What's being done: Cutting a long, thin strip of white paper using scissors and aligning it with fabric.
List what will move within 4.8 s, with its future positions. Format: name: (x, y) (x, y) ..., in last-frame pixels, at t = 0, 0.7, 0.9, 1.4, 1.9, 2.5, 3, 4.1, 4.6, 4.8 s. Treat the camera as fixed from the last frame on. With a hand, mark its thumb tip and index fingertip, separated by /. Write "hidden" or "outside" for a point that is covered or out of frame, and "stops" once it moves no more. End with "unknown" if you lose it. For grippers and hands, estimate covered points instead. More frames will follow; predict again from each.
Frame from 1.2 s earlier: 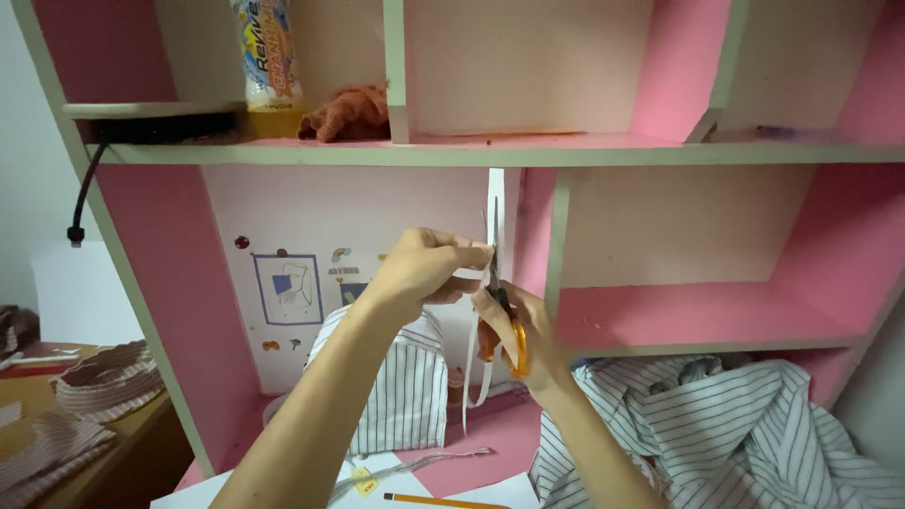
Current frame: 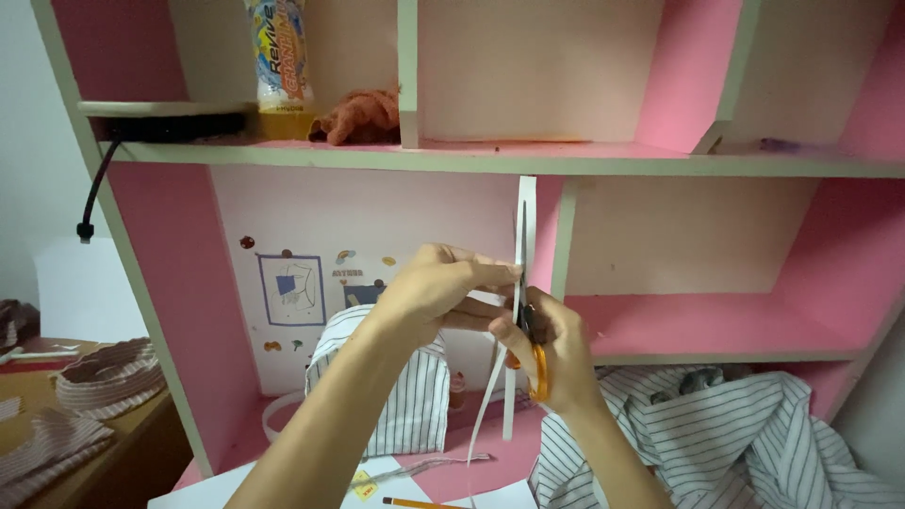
orange-handled scissors: (523, 314) (537, 324) (536, 330) (531, 335) (536, 341) (532, 341) (529, 335) (529, 348) (536, 352) (540, 352)
long white paper strip: (516, 304) (530, 313) (529, 316) (522, 321) (529, 327) (524, 327) (523, 326) (527, 340) stops
left hand: (518, 272)/(517, 275) (511, 276)/(525, 288) (493, 277)/(498, 287) (510, 237)/(511, 255) (521, 246)/(522, 265) (516, 249)/(515, 265) (504, 251)/(506, 263) (510, 221)/(511, 237) (509, 223)/(509, 227) (514, 220)/(515, 230)
right hand: (483, 318)/(497, 323) (506, 339)/(506, 326) (512, 350)/(513, 334) (499, 356)/(509, 344) (501, 358)/(510, 347) (486, 357)/(525, 368) (483, 353)/(521, 362) (490, 366)/(507, 366) (509, 365)/(514, 372) (513, 364)/(521, 375)

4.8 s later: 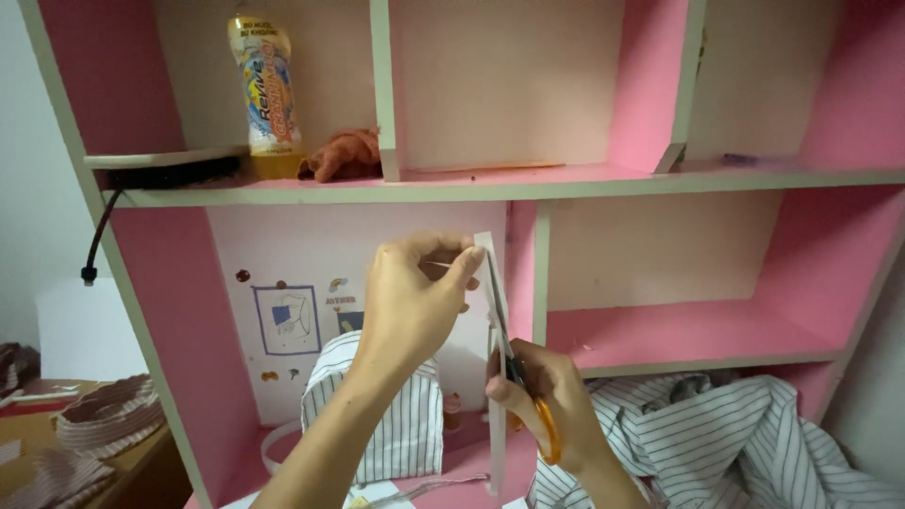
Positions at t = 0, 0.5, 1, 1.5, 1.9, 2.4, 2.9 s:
orange-handled scissors: (512, 368) (511, 365) (520, 367) (521, 343) (519, 344) (520, 346) (524, 350)
long white paper strip: (501, 359) (502, 358) (508, 356) (515, 352) (513, 369) (513, 374) (515, 376)
left hand: (478, 247)/(481, 255) (481, 246)/(485, 259) (480, 246)/(483, 259) (505, 283)/(502, 276) (497, 287)/(510, 287) (495, 280)/(515, 290) (501, 274)/(503, 283)
right hand: (485, 380)/(498, 390) (485, 377)/(497, 392) (503, 389)/(501, 389) (494, 353)/(493, 345) (481, 358)/(495, 343) (484, 357)/(488, 335) (488, 365)/(488, 347)

